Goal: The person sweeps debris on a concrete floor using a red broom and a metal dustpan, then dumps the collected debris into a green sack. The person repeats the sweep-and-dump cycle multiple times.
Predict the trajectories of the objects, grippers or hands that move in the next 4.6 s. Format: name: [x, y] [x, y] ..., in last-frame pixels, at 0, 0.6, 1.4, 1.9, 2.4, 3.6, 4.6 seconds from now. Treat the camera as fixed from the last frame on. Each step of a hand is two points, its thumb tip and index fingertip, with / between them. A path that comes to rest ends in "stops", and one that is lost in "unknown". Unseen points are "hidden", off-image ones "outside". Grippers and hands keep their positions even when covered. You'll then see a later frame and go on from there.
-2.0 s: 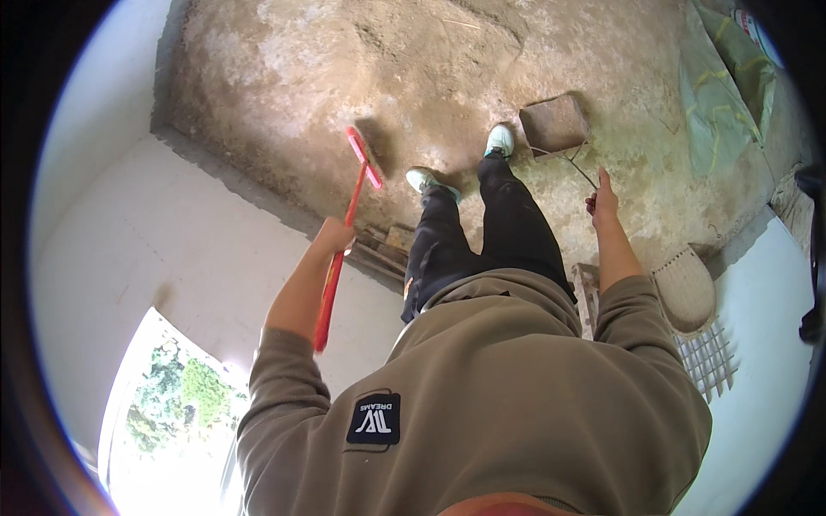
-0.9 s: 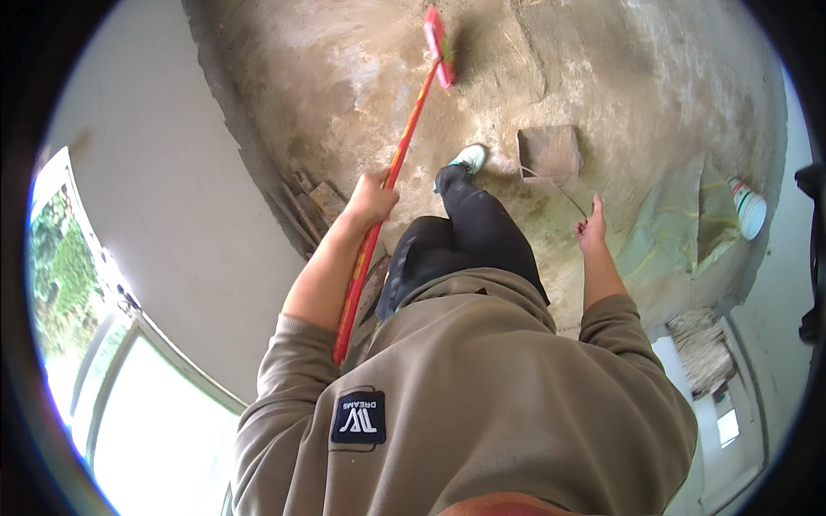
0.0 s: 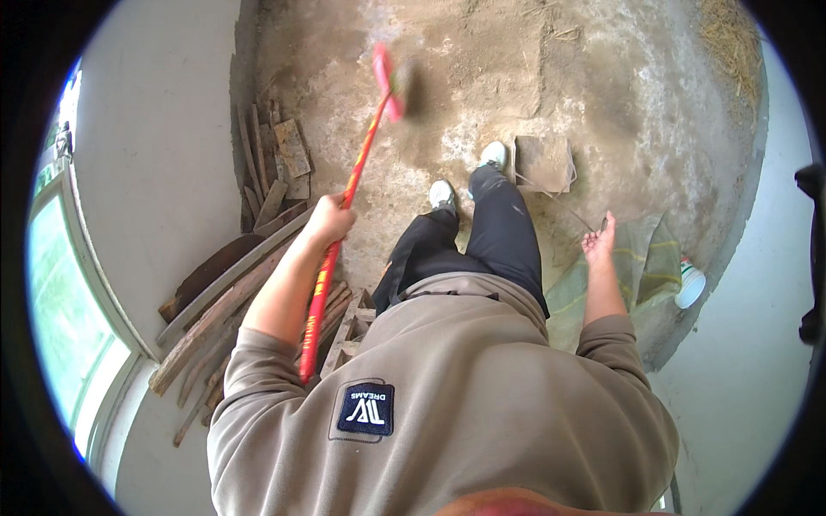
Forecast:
red broom: [360, 161] [481, 81] [510, 94] [532, 111] [517, 70] [478, 103] [517, 109]
long-handled metal dustpan: [542, 164] [562, 173] [554, 184] [525, 221] [534, 175] [541, 116] [556, 60]
left hand: [348, 214]/[352, 207] [476, 104]/[474, 106] [434, 114]/[434, 111] [507, 117]/[503, 115] [456, 79]/[462, 71] [488, 208]/[467, 186] [526, 214]/[513, 190]
right hand: [610, 209]/[599, 231] [620, 205]/[612, 226] [590, 258]/[566, 263] [554, 289]/[532, 294] [570, 222]/[554, 244] [563, 96]/[559, 109] [575, 22]/[568, 32]

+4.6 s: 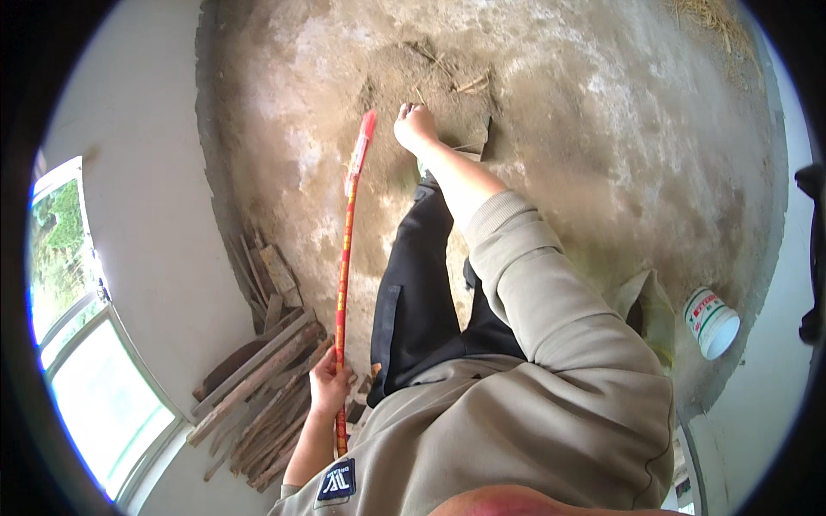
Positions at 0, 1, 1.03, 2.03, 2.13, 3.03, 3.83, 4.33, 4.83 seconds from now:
red broom: [345, 261] [338, 111] [342, 112] [381, 119] [381, 115] [388, 144] [298, 158] [286, 251] [286, 267]
long-handled metal dustpan: [458, 130] [432, 107] [433, 107] [441, 105] [441, 105] [441, 105] [455, 121] [462, 123] [467, 129]
left hand: [348, 369]/[343, 346] [327, 121]/[331, 132] [332, 121]/[336, 132] [391, 115]/[387, 116] [393, 106]/[389, 110] [402, 134]/[399, 136] [274, 174]/[275, 164] [265, 265]/[267, 257] [271, 270]/[274, 264]
right hand: [401, 105]/[405, 120] [410, 64]/[408, 79] [409, 66]/[408, 80] [371, 177]/[361, 184] [364, 168]/[353, 171] [310, 198]/[299, 189] [437, 109]/[464, 91] [483, 187]/[483, 202] [479, 214]/[483, 229]

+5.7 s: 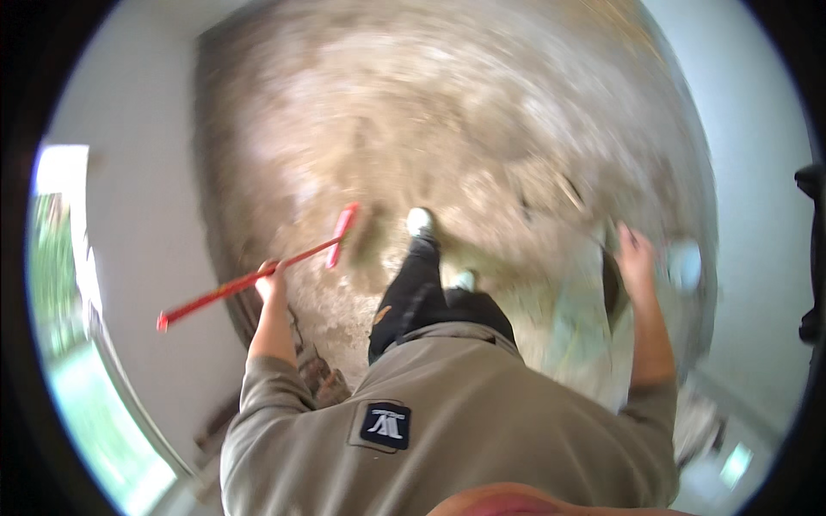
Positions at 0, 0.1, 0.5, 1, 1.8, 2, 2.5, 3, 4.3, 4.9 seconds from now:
red broom: [287, 263] [270, 275] [233, 287] [202, 285] stops
long-handled metal dustpan: [549, 191] [553, 196] [530, 208] [438, 212] [434, 214] [462, 223] [581, 254] [651, 251] [627, 288] [621, 291]
green woven sack: [587, 310] [587, 310] [587, 310] [587, 310] [587, 310] [587, 310] [587, 310] [587, 310] [604, 321] [606, 327]
left hand: [283, 262]/[279, 261] [269, 272]/[263, 273] [196, 293]/[203, 297] [172, 308]/[176, 309] [425, 234]/[432, 226] [443, 212]/[438, 199] [660, 206]/[659, 205] [746, 245]/[730, 242] [707, 295]/[700, 291] [698, 301]/[692, 296]
right hand: [622, 228]/[620, 239] [628, 226]/[624, 234] [622, 223]/[614, 232] [541, 231]/[536, 239] [433, 206]/[417, 229] [462, 195]/[461, 211] [686, 221]/[672, 223] [696, 291]/[692, 286] [626, 322]/[620, 323] [625, 325]/[618, 326]

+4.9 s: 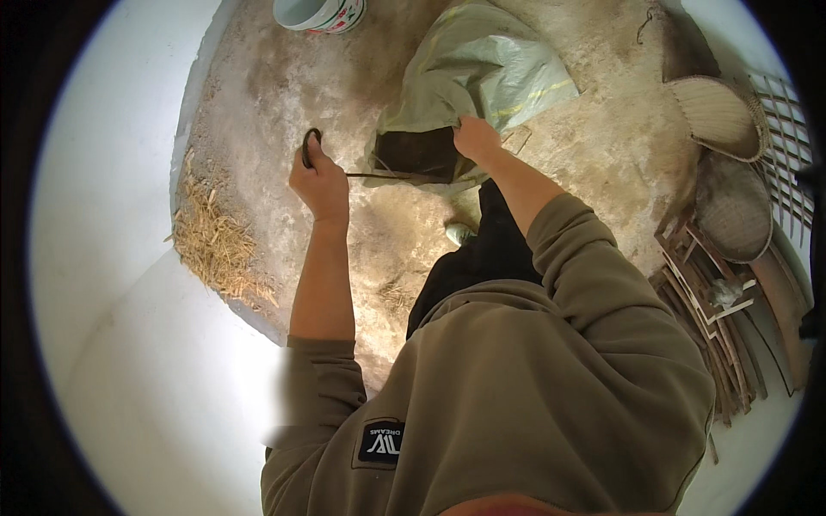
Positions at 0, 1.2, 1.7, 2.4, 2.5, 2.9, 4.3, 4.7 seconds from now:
long-handled metal dustpan: [417, 152] [410, 176] [371, 306] [473, 388] [470, 379] [441, 362] [446, 378] [447, 374]
green woven sack: [478, 77] [476, 76] [440, 125] [439, 175] stops
left hand: [312, 140]/[320, 140] [312, 162]/[324, 162] [342, 398]/[348, 386] [470, 402]/[473, 398] [469, 392]/[472, 389] [459, 376]/[462, 374] [456, 388]/[454, 387] [452, 387]/[450, 388]
right hand: [455, 126]/[462, 124] [449, 119]/[459, 115] [434, 147]/[449, 119] [469, 376]/[459, 374] [473, 385]/[464, 381] [453, 392]/[450, 379] [451, 398]/[448, 394] [446, 396]/[444, 391]

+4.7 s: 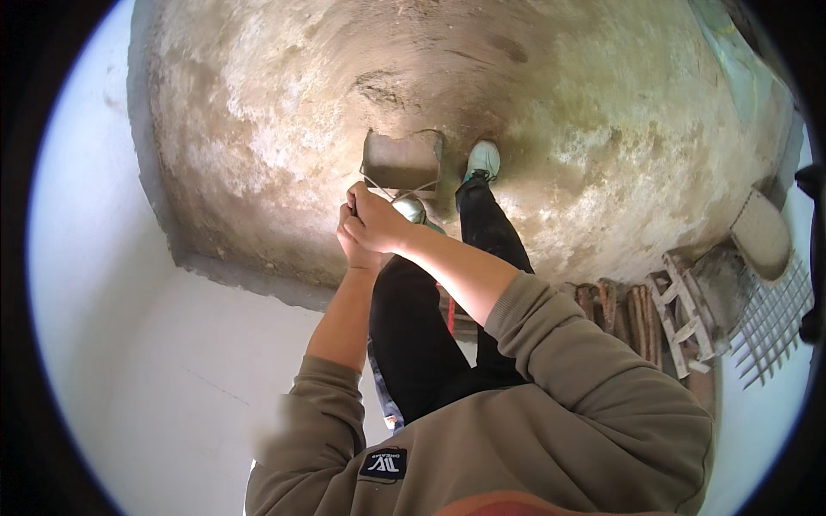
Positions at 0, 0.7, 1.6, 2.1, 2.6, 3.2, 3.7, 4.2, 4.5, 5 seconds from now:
red broom: [452, 313] [452, 313] [452, 313] [452, 313] [452, 313] [475, 336] [388, 353] [330, 264] [300, 222] [314, 167]
long-handled metal dustpan: [403, 163] [404, 71] [409, 56] [405, 58] [464, 36] [439, 34] [441, 47] [423, 58] [422, 58] [430, 73]
left hand: [372, 209]/[363, 207] [348, 116]/[349, 110] [346, 152]/[340, 127] [319, 313]/[317, 302] [412, 379]/[399, 372] [481, 373]/[483, 374] [397, 362]/[397, 362] [336, 267]/[338, 266] [308, 234]/[314, 224] [320, 180]/[321, 186]
right hand: [353, 219]/[356, 203] [329, 120]/[338, 112] [350, 59]/[353, 71] [371, 31]/[379, 55] outside outside outside [406, 16]/[416, 31] [423, 33]/[431, 57] [386, 73]/[403, 92]

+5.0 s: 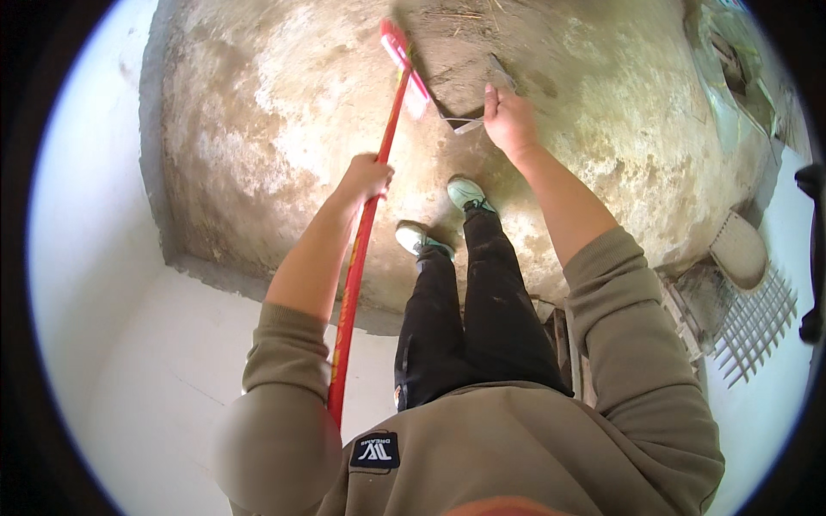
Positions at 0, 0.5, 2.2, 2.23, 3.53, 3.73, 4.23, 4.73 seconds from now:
red broom: [382, 161] [318, 133] [404, 50] [404, 52] [426, 130] [411, 108] [360, 106] [406, 131]
left hand: [387, 175]/[387, 180] [313, 158]/[307, 163] [422, 29]/[421, 23] [422, 35]/[420, 29] [445, 110]/[445, 113] [434, 81]/[435, 83] [376, 80]/[377, 81] [421, 109]/[423, 109]
right hand: [487, 86]/[491, 106] [485, 86]/[488, 104] [381, 158]/[363, 162] [381, 164]/[363, 169] [406, 297]/[368, 322] [392, 297]/[338, 326] [382, 200]/[351, 209] [419, 256]/[389, 267]

